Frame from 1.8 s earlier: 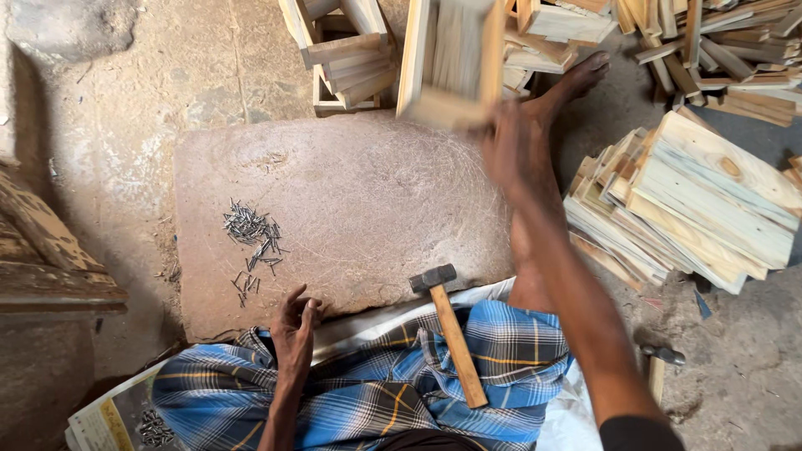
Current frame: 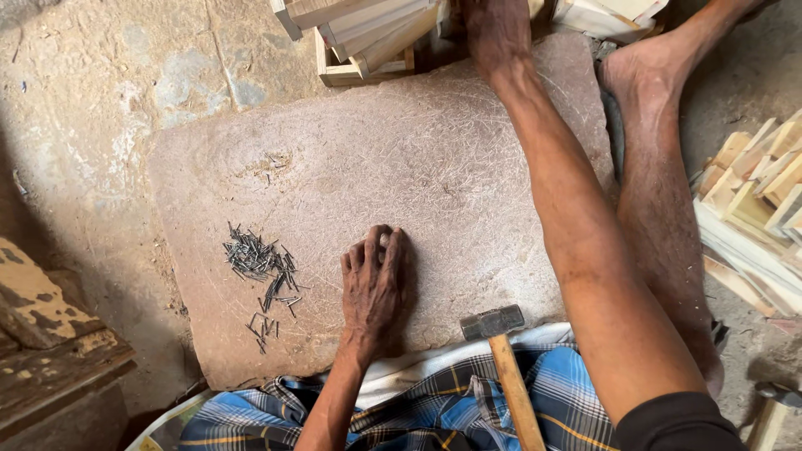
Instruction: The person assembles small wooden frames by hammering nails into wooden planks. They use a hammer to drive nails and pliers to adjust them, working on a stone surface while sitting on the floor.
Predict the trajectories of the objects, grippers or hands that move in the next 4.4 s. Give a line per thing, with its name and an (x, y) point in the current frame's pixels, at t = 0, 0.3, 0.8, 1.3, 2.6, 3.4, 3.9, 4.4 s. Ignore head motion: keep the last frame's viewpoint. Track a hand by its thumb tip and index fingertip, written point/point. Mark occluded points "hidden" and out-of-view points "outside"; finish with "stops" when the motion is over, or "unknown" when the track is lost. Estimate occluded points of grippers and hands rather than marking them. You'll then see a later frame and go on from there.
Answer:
open wooden frame: (328, 10) (328, 10) (341, 47) (400, 332) (421, 284) (406, 281) (369, 318) (399, 327)
clear plastic packet: hidden hidden hidden hidden hidden outside outside (537, 380)
left hand: (404, 261)/(395, 228) (406, 265)/(395, 233) (396, 261)/(389, 228) (451, 285)/(446, 262) (467, 290)/(460, 252) (473, 288)/(461, 241) (511, 301)/(509, 263) (479, 385)/(476, 331)

